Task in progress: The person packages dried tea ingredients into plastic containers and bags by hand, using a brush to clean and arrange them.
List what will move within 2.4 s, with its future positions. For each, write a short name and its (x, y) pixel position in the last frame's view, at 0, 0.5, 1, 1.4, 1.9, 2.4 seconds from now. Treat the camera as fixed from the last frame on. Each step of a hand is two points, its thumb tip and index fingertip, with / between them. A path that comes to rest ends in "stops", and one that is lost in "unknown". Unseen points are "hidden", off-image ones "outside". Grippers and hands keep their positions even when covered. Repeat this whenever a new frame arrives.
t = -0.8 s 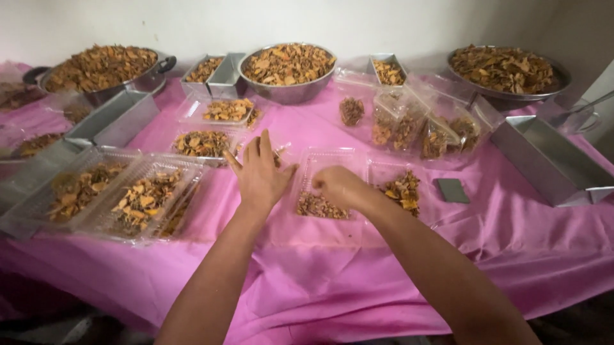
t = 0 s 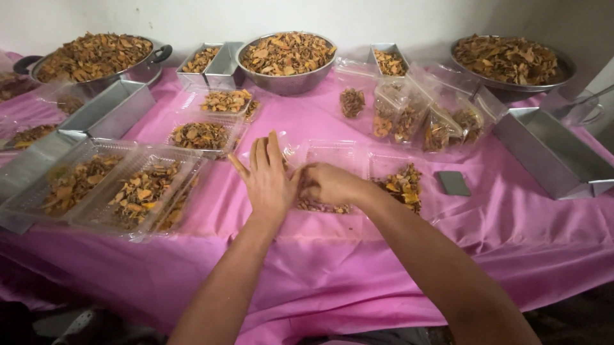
small heap of dried tea bits: (321, 204) (314, 198) (316, 201) (323, 201) (338, 200) (329, 198)
left hand: (302, 167)/(271, 132) (300, 167)/(266, 137) (298, 167)/(263, 136) (298, 167)/(264, 136) (297, 168)/(263, 138) (308, 171)/(285, 138)
right hand: (309, 199)/(305, 187) (307, 210)/(301, 197) (315, 209)/(310, 204) (320, 205)/(317, 200) (342, 202)/(339, 197) (334, 206)/(323, 204)

